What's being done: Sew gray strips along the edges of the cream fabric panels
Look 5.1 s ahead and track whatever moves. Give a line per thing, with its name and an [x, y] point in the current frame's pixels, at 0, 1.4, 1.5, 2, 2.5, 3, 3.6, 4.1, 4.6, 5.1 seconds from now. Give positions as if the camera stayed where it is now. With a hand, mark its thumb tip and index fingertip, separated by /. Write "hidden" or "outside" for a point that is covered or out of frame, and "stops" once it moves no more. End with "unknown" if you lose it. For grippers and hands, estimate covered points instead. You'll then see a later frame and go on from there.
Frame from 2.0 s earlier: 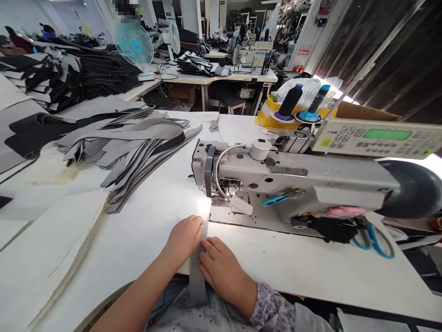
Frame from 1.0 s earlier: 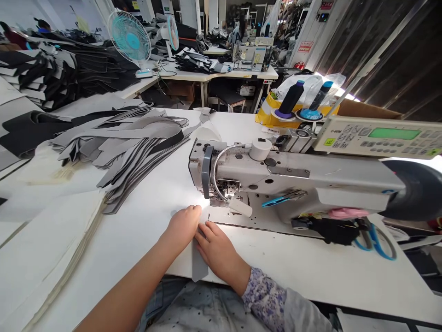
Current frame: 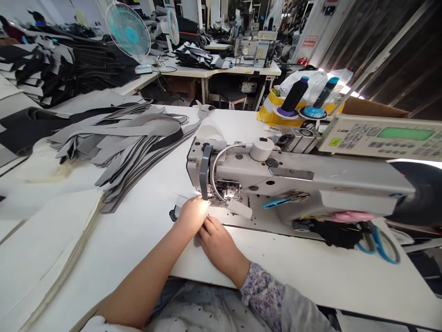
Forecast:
gray fabric strip: [199, 232] [205, 211] [206, 210] [218, 134] [226, 128] stops
cream fabric panel: [180, 177] [184, 170] [184, 169] [198, 134] [199, 130] stops
gray fabric strip: hidden hidden hidden hidden hidden hidden [194, 258] [196, 267] [197, 264] [193, 254]
left hand: [200, 208]/[204, 209] [199, 208]/[204, 209] [200, 206]/[204, 209] [201, 196]/[204, 194] [168, 171]/[170, 166] unknown
right hand: [201, 238]/[196, 228] [202, 229]/[196, 223] [203, 228]/[196, 222] [206, 228]/[197, 219] [205, 230]/[196, 223] [202, 231]/[194, 223] [202, 275]/[194, 268] [205, 264]/[194, 257] [205, 256]/[195, 250] [202, 246]/[193, 238]

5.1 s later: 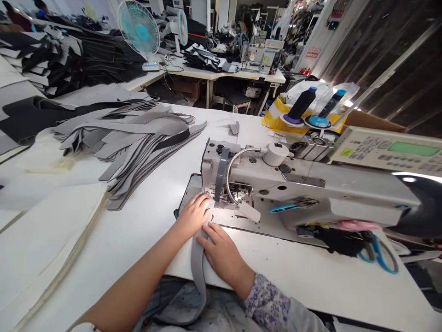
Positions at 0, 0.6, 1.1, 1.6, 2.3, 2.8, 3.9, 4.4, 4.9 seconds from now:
gray fabric strip: [198, 254] [199, 244] [199, 241] [199, 242] [198, 246] [195, 267] [205, 265] [200, 273] [200, 271]
cream fabric panel: hidden outside outside outside [6, 256] [160, 219] [174, 271] [174, 264] [176, 263]
left hand: [208, 208]/[212, 201] outside outside outside [17, 283]/[16, 293] [164, 269]/[186, 248] [198, 210]/[200, 208] [199, 206]/[199, 208] [202, 202]/[199, 209]
right hand: [207, 246]/[197, 238] [198, 297]/[181, 297] [191, 308]/[186, 300] [189, 309]/[186, 301] [208, 305]/[186, 309] [203, 245]/[192, 233] [204, 242]/[199, 239] stops

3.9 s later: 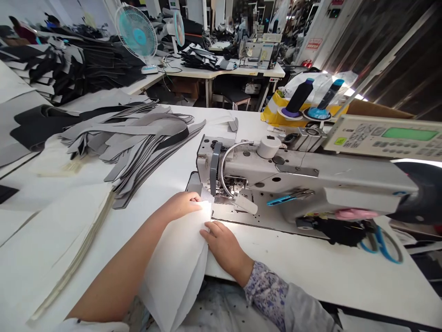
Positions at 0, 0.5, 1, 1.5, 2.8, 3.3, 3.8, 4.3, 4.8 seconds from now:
gray fabric strip: [206, 258] [202, 264] [202, 263] [201, 261] [198, 262] [203, 257] [205, 251] [204, 238] [204, 230]
cream fabric panel: [176, 263] [177, 257] [178, 255] [178, 252] [177, 213] [179, 199] [179, 191] [183, 182] [186, 172]
left hand: [198, 206]/[200, 204] [199, 202]/[200, 204] [202, 198]/[199, 205] [202, 197]/[202, 201] [199, 229]/[200, 236] [199, 219]/[204, 221] [199, 217]/[199, 222] [199, 212]/[202, 216] [207, 202]/[210, 205]
right hand: [205, 236]/[200, 234] [206, 237]/[199, 236] [207, 235]/[199, 233] [205, 235]/[200, 234] [204, 244]/[201, 241] [202, 255]/[199, 243] [199, 259]/[199, 239] [199, 258]/[199, 240] [199, 242]/[199, 223]

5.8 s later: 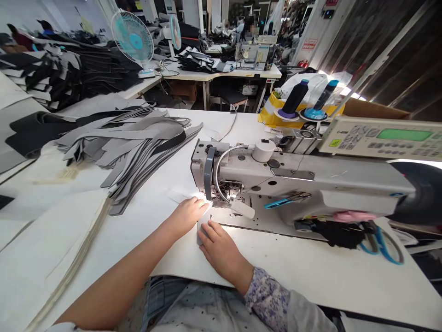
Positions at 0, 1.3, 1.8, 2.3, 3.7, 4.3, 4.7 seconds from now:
gray fabric strip: [204, 218] [223, 133] [227, 130] stops
cream fabric panel: [185, 172] [206, 133] [208, 130] [208, 130] [208, 130] [208, 130] hidden
gray fabric strip: hidden hidden [135, 154] [165, 188] [201, 262] [199, 252] [198, 260]
left hand: [196, 212]/[206, 209] [204, 190]/[207, 191] [144, 173]/[145, 167] [171, 243]/[178, 246] [205, 215]/[209, 204] [206, 207]/[209, 202] [11, 250]/[5, 244]
right hand: [199, 246]/[198, 234] [206, 229]/[200, 221] [206, 229]/[198, 223] [197, 236]/[186, 229] [209, 257]/[198, 248] [207, 242]/[196, 233] [210, 255]/[195, 245]

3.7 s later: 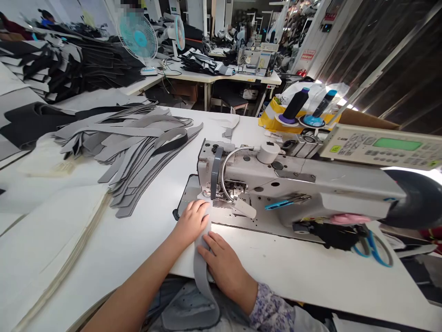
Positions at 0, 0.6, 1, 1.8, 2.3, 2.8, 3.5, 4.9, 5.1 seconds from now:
gray fabric strip: [201, 261] [198, 251] [198, 259] [198, 241] [194, 246] [194, 255] [206, 270] [200, 271] [200, 271]
cream fabric panel: hidden hidden outside outside outside [131, 223] [172, 266] [175, 257] [176, 257]
left hand: [206, 214]/[210, 204] [207, 207]/[210, 201] [4, 244]/outside outside/[11, 264] [24, 274]/[16, 291] [137, 253]/[153, 235] [197, 218]/[192, 214] [200, 202]/[198, 199] [201, 203]/[200, 200]
right hand: [209, 256]/[198, 247] [207, 241]/[196, 232] [209, 254]/[194, 244] [191, 312]/[184, 303] [203, 295]/[185, 299] [198, 262]/[187, 249] [202, 255]/[195, 254] [205, 237]/[199, 235] [205, 237]/[200, 236]

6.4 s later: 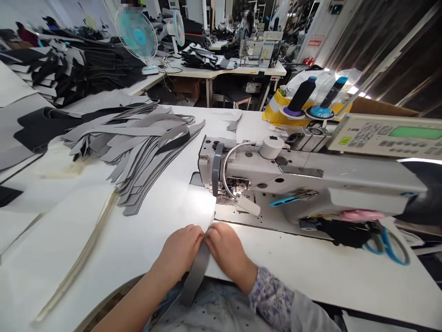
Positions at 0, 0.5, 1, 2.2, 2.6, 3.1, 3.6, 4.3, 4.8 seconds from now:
gray fabric strip: [198, 267] [204, 262] [206, 255] [206, 225] [207, 222] [211, 210] [212, 204] [214, 157] [216, 127]
cream fabric panel: [176, 219] [180, 204] [180, 194] [186, 176] [187, 174] [191, 169] [192, 163] [199, 144] [203, 131]
left hand: [199, 234]/[199, 241] [198, 224]/[203, 227] [202, 217]/[201, 224] [209, 204]/[212, 205] [198, 212]/[210, 208] [205, 206]/[210, 207] [208, 200]/[210, 205] unknown
right hand: [206, 239]/[203, 237] [204, 256]/[201, 246] [204, 255]/[201, 241] [204, 239]/[202, 224] [205, 242]/[203, 227] [205, 230]/[203, 219] [208, 222]/[204, 216] stops

